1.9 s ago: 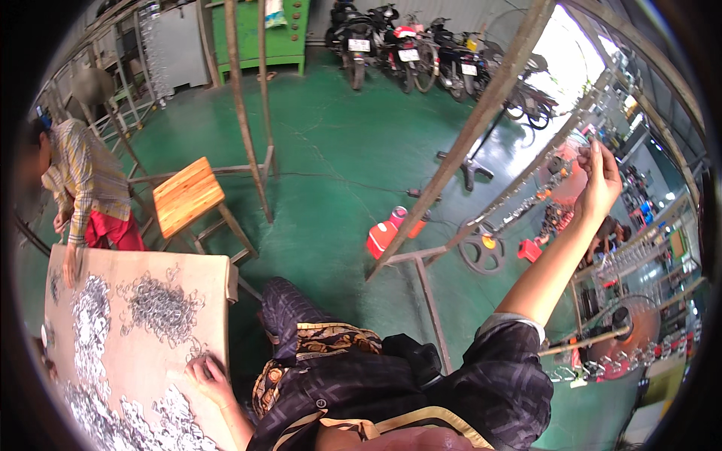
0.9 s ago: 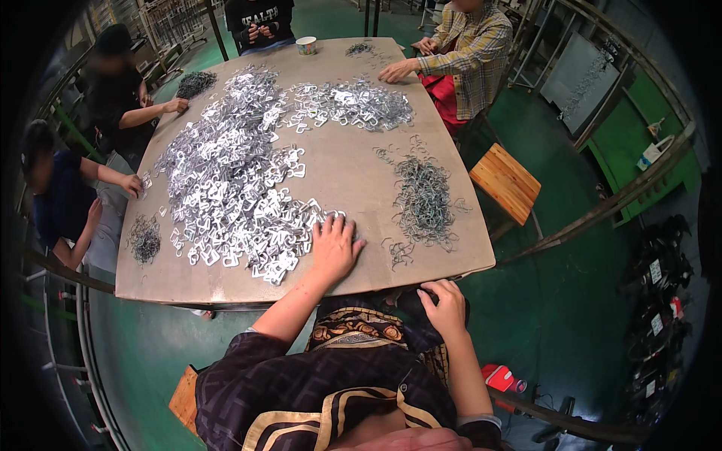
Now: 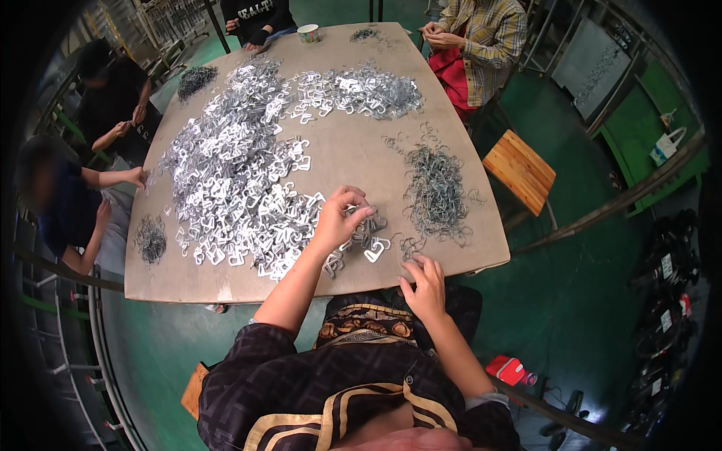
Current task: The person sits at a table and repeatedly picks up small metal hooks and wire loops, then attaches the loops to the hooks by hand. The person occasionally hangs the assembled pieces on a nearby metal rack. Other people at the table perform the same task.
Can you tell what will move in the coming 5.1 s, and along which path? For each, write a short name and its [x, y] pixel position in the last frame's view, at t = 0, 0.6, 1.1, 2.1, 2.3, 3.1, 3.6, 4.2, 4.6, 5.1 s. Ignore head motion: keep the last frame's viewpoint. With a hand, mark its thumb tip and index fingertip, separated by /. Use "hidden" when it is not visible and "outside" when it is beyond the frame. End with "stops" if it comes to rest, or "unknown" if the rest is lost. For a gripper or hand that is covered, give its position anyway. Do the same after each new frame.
left hand: [367, 209]/[363, 205] [364, 215]/[360, 209] [385, 234]/[384, 229] [385, 230]/[383, 228] [375, 237]/[372, 235] [364, 244]/[360, 243] [362, 239]/[357, 236] stops
right hand: [401, 280]/[404, 264] [415, 275]/[418, 262] [417, 274]/[422, 262] [409, 270]/[416, 257] [384, 270]/[393, 252] [383, 260]/[381, 247] [366, 263]/[363, 254] stops

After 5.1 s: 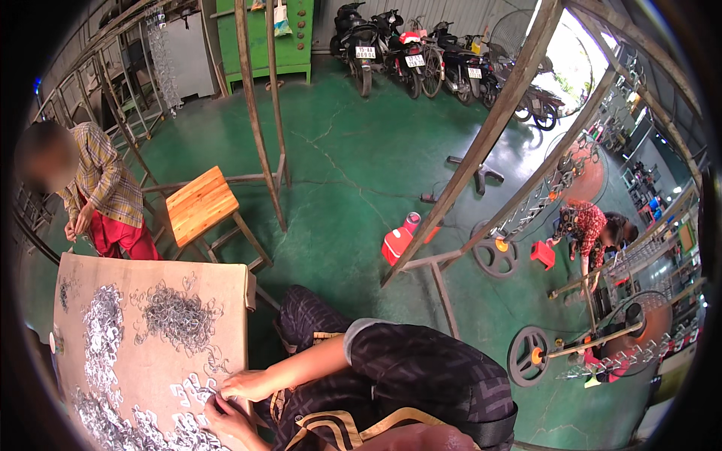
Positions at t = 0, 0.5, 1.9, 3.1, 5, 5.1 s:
bunch of linked metal hooks and wire loops: hidden hidden [214, 391] [222, 386] [232, 372] [231, 371]
left hand: [216, 398]/[214, 398] [216, 398]/[214, 398] [216, 397]/[213, 397] [222, 388]/[225, 390] [243, 372]/[244, 373] [245, 372]/[245, 372]
right hand: [239, 397]/[230, 398] [239, 397]/[230, 398] [238, 376]/[214, 369] [233, 386]/[214, 381] [229, 367]/[223, 364] [229, 365]/[223, 363]

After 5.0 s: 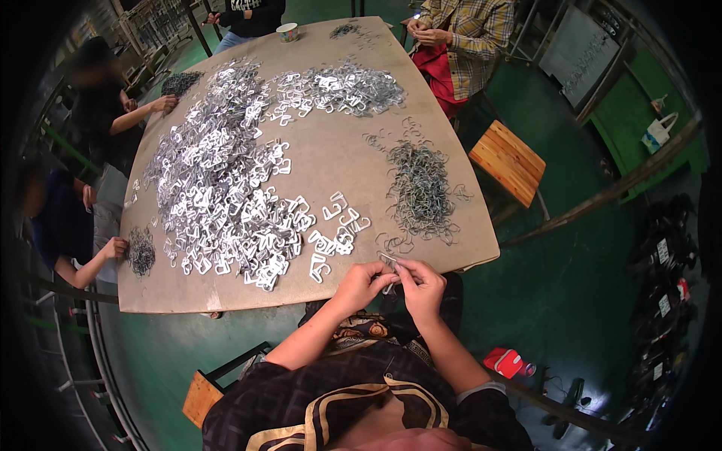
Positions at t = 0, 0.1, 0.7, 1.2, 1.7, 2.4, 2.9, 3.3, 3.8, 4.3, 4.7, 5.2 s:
bunch of linked metal hooks and wire loops: [390, 268] [391, 268] [426, 253] [416, 252] [390, 251] [332, 261] [335, 265] [343, 264] [357, 258] [392, 251] [422, 263] [407, 294]
flat silver metal hook: hidden hidden hidden hidden hidden [363, 235] [366, 232] [373, 242] [378, 218] [390, 236] [415, 257] hidden
thin dark wire loop: hidden hidden [400, 213] [353, 203] [381, 246] hidden hidden hidden hidden hidden hidden hidden
thin dark wire loop: hidden hidden hidden hidden hidden hidden hidden hidden hidden hidden [361, 188] [390, 238]
left hand: [393, 280]/[390, 279] [393, 281]/[391, 279] [391, 215]/[389, 217] [347, 212]/[345, 203] [385, 262]/[380, 255] [331, 262]/[325, 263] [339, 268]/[332, 266] [347, 270]/[341, 268] [358, 264]/[353, 261] [385, 266]/[385, 259] [356, 189]/[357, 186] [386, 236]/[386, 237]
right hand: [399, 267]/[399, 261] [401, 268]/[402, 261] [430, 259]/[432, 251] [421, 258]/[425, 243] [399, 262]/[404, 242] [363, 247]/[369, 230] [371, 240]/[373, 232] [373, 246]/[374, 238] [384, 227]/[385, 224] [400, 246]/[403, 243] [430, 267]/[433, 264] [418, 299]/[420, 294]

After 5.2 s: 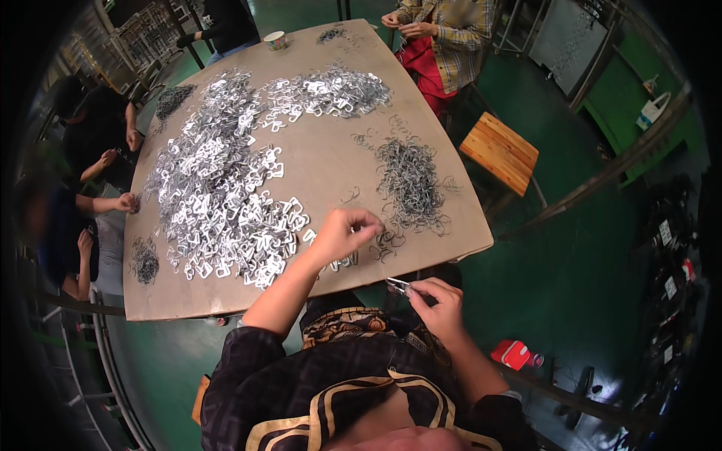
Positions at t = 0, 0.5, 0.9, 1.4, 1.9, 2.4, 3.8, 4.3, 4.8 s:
bunch of linked metal hooks and wire loops: [399, 285] [397, 293] [388, 304] [374, 300] [377, 286] [384, 285] [384, 301] stops
flat silver metal hook: [351, 259] [351, 259] [351, 259] [359, 260] [375, 281] hidden hidden hidden hidden
flat silver metal hook: [357, 227] [357, 227] [357, 227] [357, 227] [357, 227] [357, 227] [357, 227] [355, 226] [372, 242]
thin dark wire loop: [380, 232] [395, 290] hidden hidden hidden hidden hidden hidden hidden
left hand: [376, 230]/[377, 231] [393, 297]/[395, 290] [385, 310]/[386, 305] [375, 305]/[375, 298] [380, 298]/[377, 293] [340, 202]/[341, 202] [380, 307]/[380, 303] stops
right hand: [411, 290]/[412, 285] [401, 297]/[404, 294] [374, 271]/[374, 256] [364, 265]/[366, 260] [388, 289]/[387, 280] [393, 291]/[393, 282] [372, 245]/[383, 224] [362, 235]/[365, 220] [374, 251]/[368, 236]

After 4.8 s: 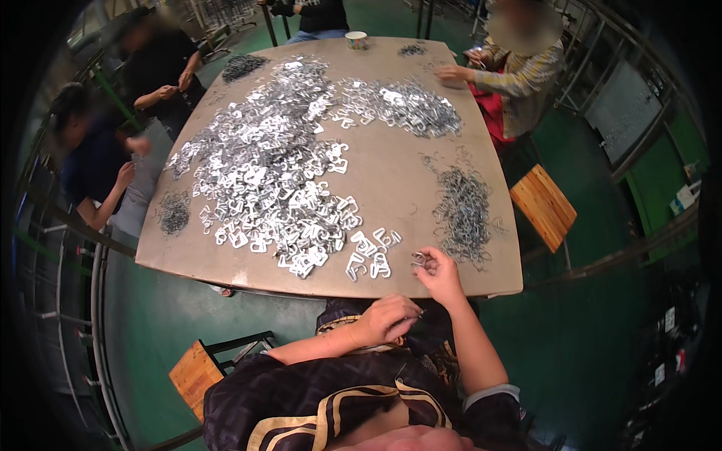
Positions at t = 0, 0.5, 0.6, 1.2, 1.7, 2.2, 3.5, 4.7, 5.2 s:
bunch of linked metal hooks and wire loops: [419, 316] [426, 305] [427, 306] [431, 306] [416, 306] [414, 305] [413, 314] [410, 324] [409, 321]
flat silver metal hook: [420, 260] [437, 299] [437, 300] hidden hidden hidden hidden hidden hidden
flat silver metal hook: [379, 268] [379, 268] [379, 268] [379, 268] [379, 268] [379, 268] [379, 268] [382, 270] [404, 276]
thin dark wire loop: hidden hidden hidden [423, 258] [409, 249] [410, 304] hidden hidden hidden
left hand: [411, 320]/[414, 315] [413, 315]/[420, 308] [413, 315]/[419, 308] [422, 259]/[419, 253] [405, 254]/[407, 247] [406, 310]/[405, 305] [419, 323]/[417, 316] [414, 333]/[415, 324] [412, 328]/[413, 320]
right hand: [416, 269]/[415, 253] [435, 303]/[440, 275] [436, 305]/[442, 277] [440, 311]/[439, 300] [424, 313]/[429, 295] [418, 314]/[428, 294] unknown

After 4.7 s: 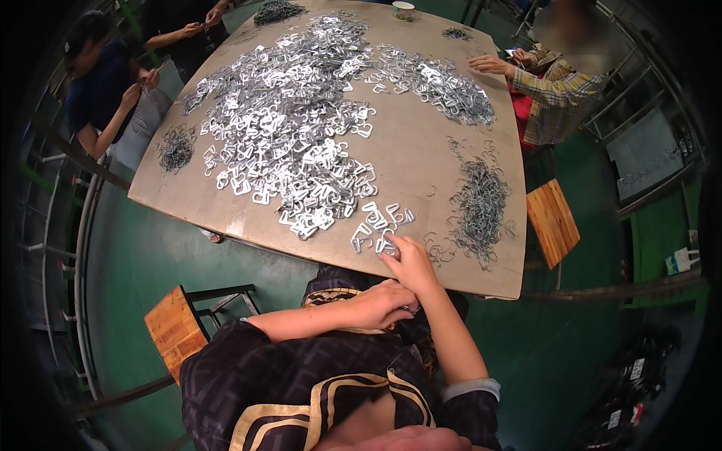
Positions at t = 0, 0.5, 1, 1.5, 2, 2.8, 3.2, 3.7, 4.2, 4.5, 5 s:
bunch of linked metal hooks and wire loops: [406, 309] [405, 305] [418, 289] [420, 291] [420, 290] [417, 289] [420, 292] [404, 298] [400, 295] [411, 288] [419, 289]
flat silver metal hook: [387, 247] [409, 258] [416, 281] [421, 281] [426, 285] hidden hidden hidden hidden hidden hidden
flat silver metal hook: hidden [383, 244] [383, 244] [383, 244] [383, 244] [383, 244] [383, 244] [383, 244] [389, 242] [421, 276] [426, 288]
thin dark wire loop: hidden hidden hidden hidden hidden [419, 272] [418, 289] hidden hidden hidden hidden
left hand: [407, 318]/[411, 310] [407, 313]/[410, 305] [410, 303]/[412, 295] [412, 302]/[413, 295] [406, 276]/[408, 272] [415, 270]/[414, 265] [410, 296]/[411, 288] [400, 304]/[402, 301] [395, 300]/[396, 297] [402, 296]/[403, 291] [406, 300]/[409, 295]
right hand: [383, 256]/[387, 238] [412, 262]/[414, 254] [425, 288]/[427, 284] [427, 290]/[431, 286] [432, 295]/[435, 291] [425, 297]/[436, 285] [419, 298]/[432, 283] [414, 275]/[420, 264] [390, 254]/[398, 250] [415, 286]/[419, 282] [422, 295]/[427, 293]

